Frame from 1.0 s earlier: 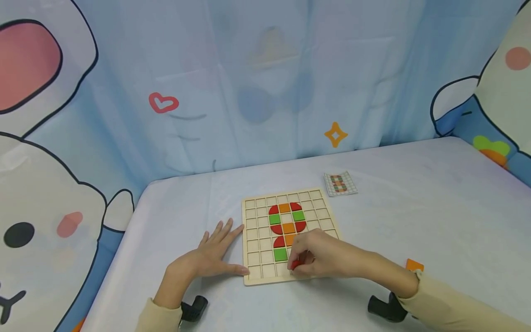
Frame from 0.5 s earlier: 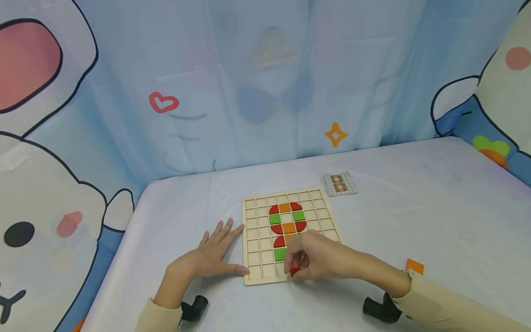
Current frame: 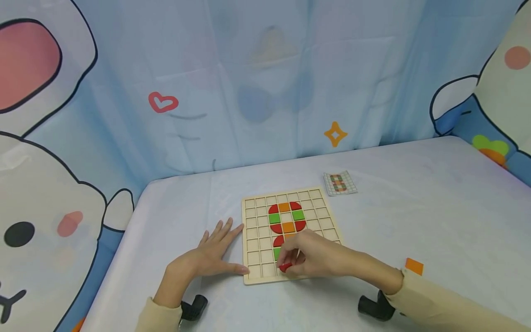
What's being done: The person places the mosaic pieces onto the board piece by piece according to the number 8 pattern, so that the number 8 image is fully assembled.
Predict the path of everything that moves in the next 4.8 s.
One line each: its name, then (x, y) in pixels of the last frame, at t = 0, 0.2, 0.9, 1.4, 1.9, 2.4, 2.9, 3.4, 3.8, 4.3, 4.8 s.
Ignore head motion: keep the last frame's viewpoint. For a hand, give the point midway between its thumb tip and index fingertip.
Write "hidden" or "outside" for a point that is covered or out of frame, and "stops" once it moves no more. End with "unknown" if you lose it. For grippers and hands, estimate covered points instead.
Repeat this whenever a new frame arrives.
orange square mosaic tile: (414, 267) (414, 267) (414, 267) (414, 267) (414, 267) (414, 267) (414, 267) (414, 267) (412, 266) (399, 264) (319, 257)
right hand: (297, 268) (293, 264) (292, 266) (293, 267) (294, 267) (293, 266) (339, 263) (414, 262) (417, 263) (402, 263) (327, 258)

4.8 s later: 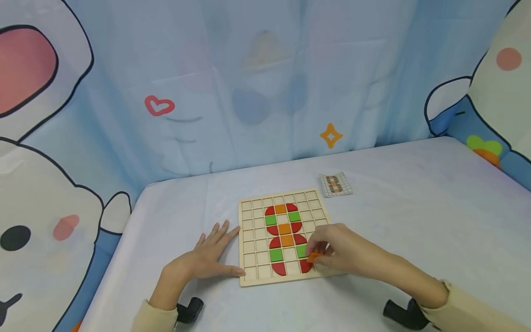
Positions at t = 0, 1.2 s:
orange square mosaic tile: (314, 257) (291, 267)
right hand: (322, 259) (304, 266)

